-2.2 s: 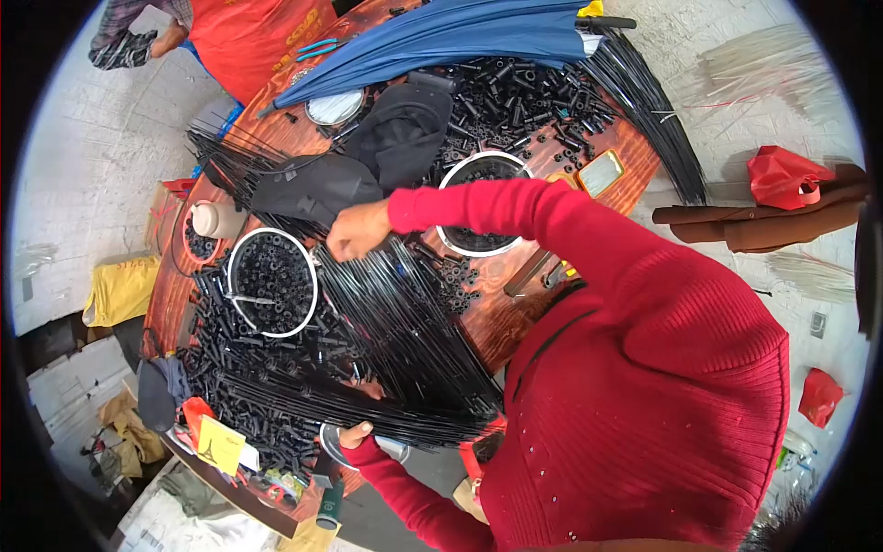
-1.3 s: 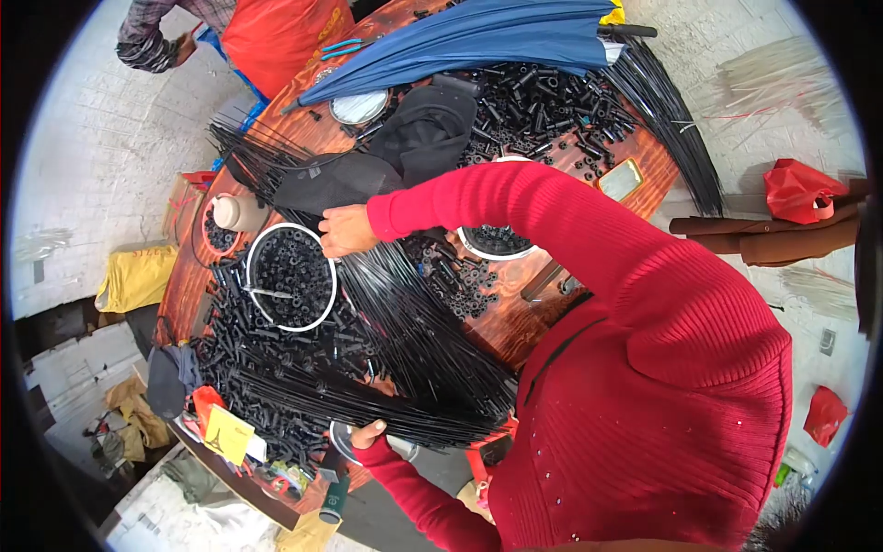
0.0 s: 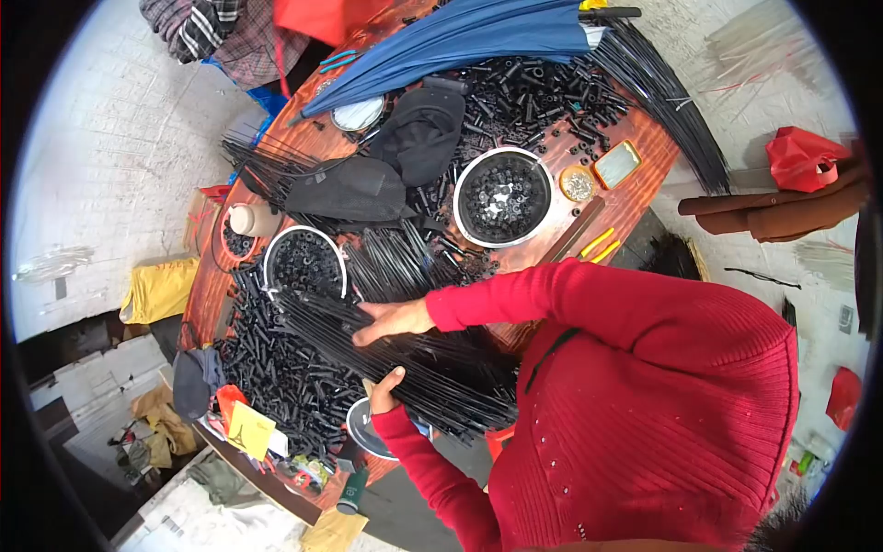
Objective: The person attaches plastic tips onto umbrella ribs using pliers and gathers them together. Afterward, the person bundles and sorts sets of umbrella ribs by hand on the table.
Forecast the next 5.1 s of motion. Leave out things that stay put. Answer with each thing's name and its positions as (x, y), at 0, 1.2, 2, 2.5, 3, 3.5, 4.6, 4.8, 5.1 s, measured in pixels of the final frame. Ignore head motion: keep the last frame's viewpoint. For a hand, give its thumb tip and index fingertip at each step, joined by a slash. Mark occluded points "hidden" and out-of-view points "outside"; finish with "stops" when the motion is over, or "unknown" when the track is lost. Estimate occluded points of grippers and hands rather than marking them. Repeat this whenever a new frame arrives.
bundle of black umbrella ribs: (397, 366) (426, 508) (440, 530) (431, 501) (454, 518) (455, 472) (711, 206) (715, 217) (717, 228)
left hand: (397, 375)/(388, 352) (439, 503)/(386, 480) (446, 531)/(393, 519) (422, 525)/(374, 505) outside outside (715, 206)/(704, 182) (730, 232)/(733, 226) (728, 247)/(732, 241)
right hand: (355, 335)/(347, 330) outside/(374, 532) outside (390, 528)/(372, 510) (458, 369)/(437, 377) (435, 410)/(411, 411) (740, 266)/(717, 228) (737, 292)/(722, 260) (728, 296)/(716, 272)

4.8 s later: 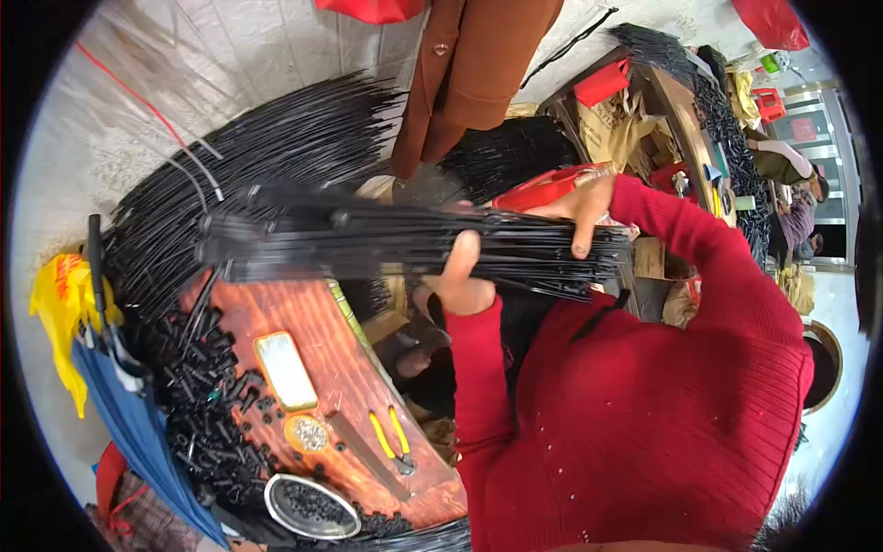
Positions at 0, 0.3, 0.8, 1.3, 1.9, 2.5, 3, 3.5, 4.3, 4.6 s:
bundle of black umbrella ribs: (414, 244) (468, 183) (546, 242) (442, 262) (393, 318) (386, 317) (382, 331) (354, 279) (340, 280) (340, 280)
left hand: (459, 240)/(452, 207) (492, 202)/(486, 176) (467, 248)/(478, 238) (363, 308)/(356, 302) (343, 375)/(340, 366) (344, 377)/(340, 369) (336, 384)/(330, 378) (306, 327)/(303, 332) (346, 315)/(348, 315) (352, 314)/(351, 314)
right hand: (582, 264)/(508, 230) (574, 234)/(521, 207) (559, 250)/(536, 254) (413, 243)/(416, 256) (372, 242)/(371, 237) (366, 254)/(365, 253) (362, 269)/(359, 265) (377, 258)/(368, 265) (377, 280)/(360, 272) (385, 282)/(368, 272)

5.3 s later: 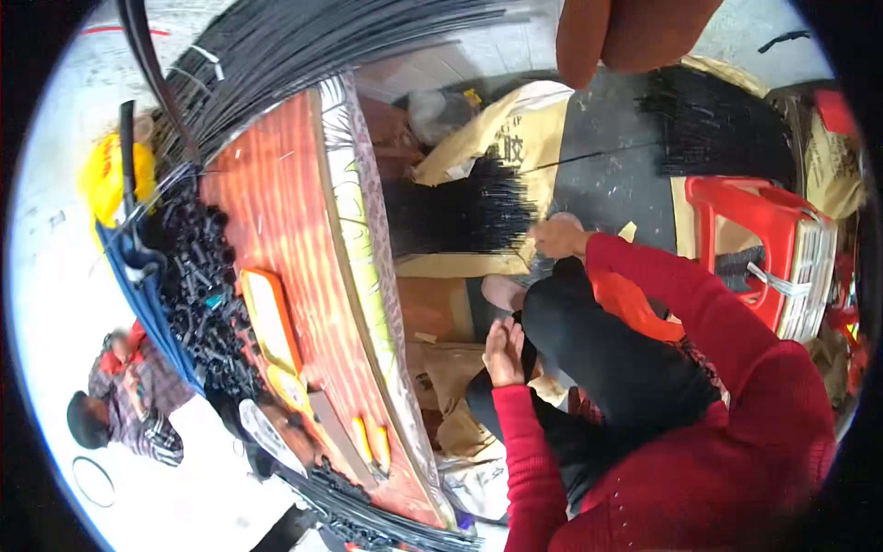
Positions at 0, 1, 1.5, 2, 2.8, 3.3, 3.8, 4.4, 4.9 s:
bundle of black umbrella ribs: (386, 527) (386, 527) (386, 527) (386, 527) (386, 527) (386, 527) (386, 527) (356, 497) (358, 498)
left hand: (497, 330)/(497, 319) (380, 263)/(294, 251) (205, 173)/(193, 156) (223, 135)/(222, 101) (204, 432)/(184, 410) (335, 521)/(329, 521) (338, 519)/(339, 520) (319, 511)/(320, 516) (317, 503)/(320, 502)
right hand: (532, 239)/(529, 232) (452, 166)/(230, 55) (151, 149)/(141, 139) (319, 31)/(270, 32) (302, 165)/(196, 196) (283, 534)/(277, 528) (261, 476)/(255, 469) (277, 485)/(271, 471) (270, 495)/(270, 486)

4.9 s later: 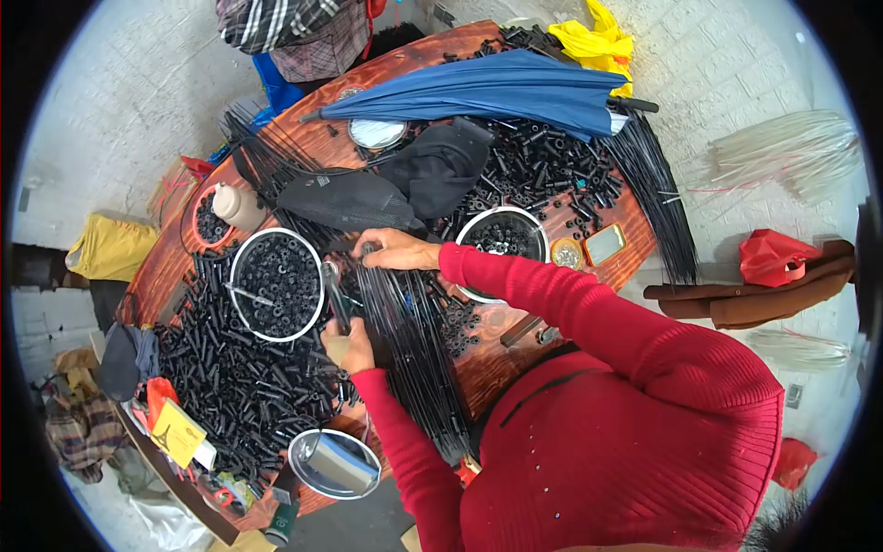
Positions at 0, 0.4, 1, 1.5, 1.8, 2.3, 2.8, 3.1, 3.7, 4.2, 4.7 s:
bundle of black umbrella ribs: (407, 352) (408, 364) (393, 372) (383, 386) (379, 392) (381, 385) (383, 377) (382, 376) (386, 378) (391, 375) (387, 393)
left hand: (352, 322)/(338, 323) (344, 327)/(340, 321) (353, 328)/(350, 318) (359, 336)/(342, 320) (353, 342)/(340, 329) (354, 334)/(340, 320) (358, 333)/(344, 321) (363, 333)/(351, 315) (368, 325)/(359, 308) (378, 325)/(372, 303) (374, 357)/(358, 323)
right hand: (367, 264)/(359, 254) (375, 268)/(370, 259) (341, 300)/(339, 287) (369, 253)/(369, 251) (387, 240)/(375, 244) (368, 263)/(354, 260) (353, 285)/(328, 281) (349, 286)/(320, 277) (409, 247)/(403, 244) (403, 266)/(398, 263) (424, 276)/(425, 271)

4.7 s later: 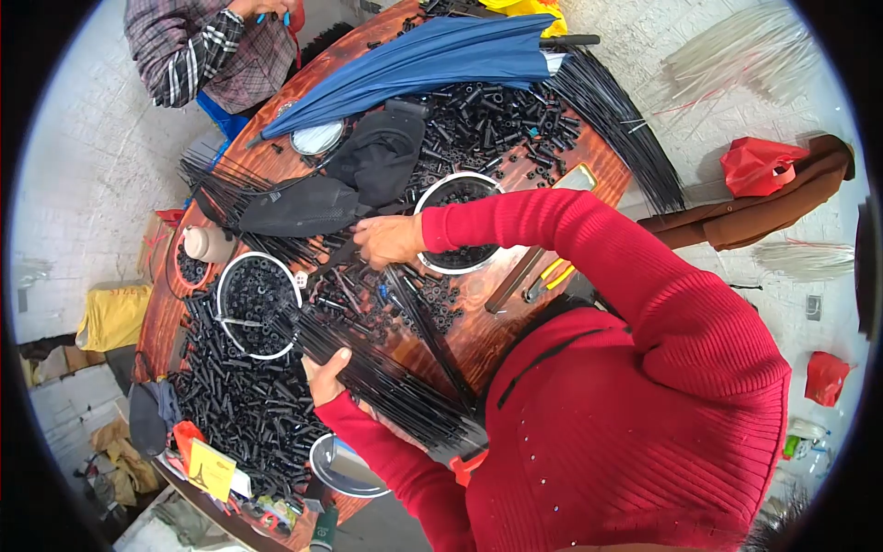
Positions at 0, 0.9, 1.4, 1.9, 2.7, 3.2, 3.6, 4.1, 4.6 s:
bundle of black umbrella ribs: (378, 384) (405, 364) (386, 359) (385, 354) (413, 355) (422, 351) (415, 355) (409, 352) (408, 345)
left hand: (347, 351)/(327, 322) (362, 326)/(353, 303) (340, 319)/(328, 292) (351, 318)/(344, 296) (365, 293)/(350, 280) (361, 296)/(351, 286) (337, 275)/(329, 269) (304, 282)/(308, 282) (299, 278)/(316, 275)
right hand: (386, 262)/(386, 257) (392, 315)/(385, 312) (371, 318)/(364, 317) (327, 264)/(317, 248) (382, 339)/(360, 315) (389, 322)/(373, 313) (387, 345)/(370, 320) (384, 335)/(366, 307) (371, 323)/(362, 292)

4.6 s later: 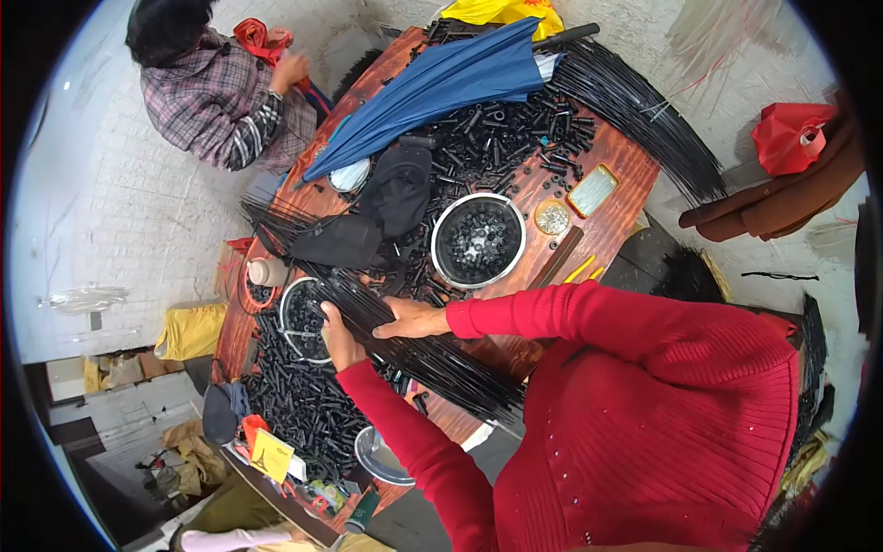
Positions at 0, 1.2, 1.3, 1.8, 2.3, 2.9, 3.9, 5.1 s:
bundle of black umbrella ribs: (414, 352) (419, 328) (419, 329) (423, 333) (420, 337) (420, 333) (414, 327) (406, 319)
left hand: (325, 301)/(343, 297) (349, 286)/(352, 282) (346, 288)/(350, 285) (341, 296)/(349, 287) (345, 299)/(347, 287) (349, 293)/(352, 289) (344, 278)/(349, 276) (339, 280)/(346, 275)
right hand: (377, 335)/(378, 309) (382, 288)/(385, 293) (382, 290)/(382, 295) (383, 300)/(370, 295) (384, 305)/(379, 298) (381, 298)/(373, 294) (368, 300)/(365, 276) (366, 283)/(365, 278)

